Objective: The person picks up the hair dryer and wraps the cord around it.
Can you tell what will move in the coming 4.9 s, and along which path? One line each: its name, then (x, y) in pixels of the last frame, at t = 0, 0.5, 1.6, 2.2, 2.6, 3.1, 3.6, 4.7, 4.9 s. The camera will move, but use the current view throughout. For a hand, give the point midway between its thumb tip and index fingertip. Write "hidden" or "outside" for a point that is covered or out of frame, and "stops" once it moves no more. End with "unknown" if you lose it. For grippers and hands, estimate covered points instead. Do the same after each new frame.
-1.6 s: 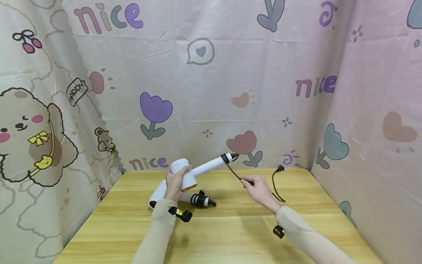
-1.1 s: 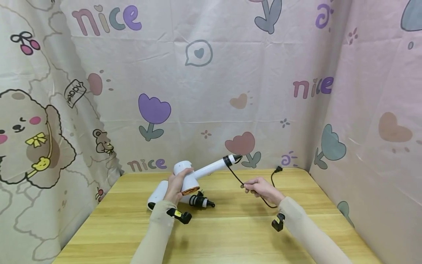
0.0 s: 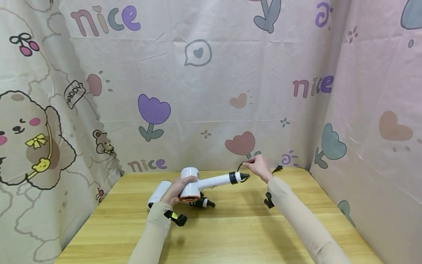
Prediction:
white hair dryer with black cord: (206, 183) (207, 186) (207, 183) (202, 181) (200, 176) (198, 173) (200, 171) (208, 185) (208, 186)
left hand: (190, 180) (190, 178) (187, 175) (182, 173) (180, 170) (179, 169) (180, 171) (191, 179) (191, 179)
right hand: (241, 165) (235, 161) (232, 165) (233, 175) (230, 181) (229, 183) (239, 185) (240, 165) (239, 165)

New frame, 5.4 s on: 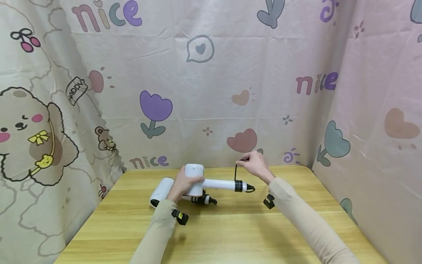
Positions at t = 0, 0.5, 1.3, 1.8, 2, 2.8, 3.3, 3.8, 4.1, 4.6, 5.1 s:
white hair dryer with black cord: (210, 183) (208, 183) (202, 174) (201, 171) (201, 171) (199, 168) (207, 177) (209, 183) (209, 183) (211, 186) (213, 184)
left hand: (193, 174) (190, 174) (184, 167) (182, 167) (183, 167) (181, 169) (190, 174) (192, 175) (191, 175) (193, 176) (195, 174)
right hand: (233, 163) (230, 168) (230, 175) (232, 176) (232, 179) (244, 176) (243, 169) (239, 155) (241, 153) (238, 155) (238, 156)

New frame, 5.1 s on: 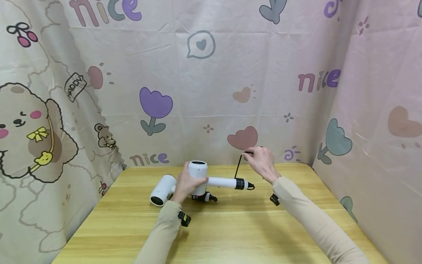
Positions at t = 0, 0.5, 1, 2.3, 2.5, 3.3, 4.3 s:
white hair dryer with black cord: (214, 182) (208, 178) (201, 173) (200, 167) (199, 167) (206, 170) (213, 183)
left hand: (196, 172) (189, 170) (180, 167) (179, 166) (179, 167) (187, 170) (197, 175)
right hand: (239, 154) (233, 163) (229, 175) (240, 180) (241, 179) (247, 177) (244, 158)

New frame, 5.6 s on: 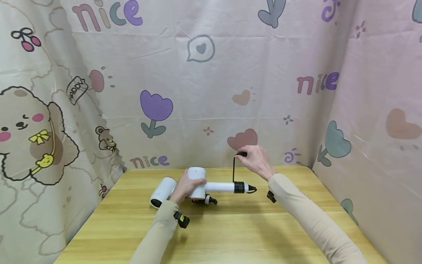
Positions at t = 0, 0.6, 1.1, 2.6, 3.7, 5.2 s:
white hair dryer with black cord: (212, 187) (209, 181) (204, 175) (214, 177) (224, 191) (236, 184)
left hand: (195, 177) (190, 174) (183, 171) (195, 173) (205, 180) (222, 180)
right hand: (232, 157) (231, 163) (233, 170) (241, 178) (238, 177) (246, 194)

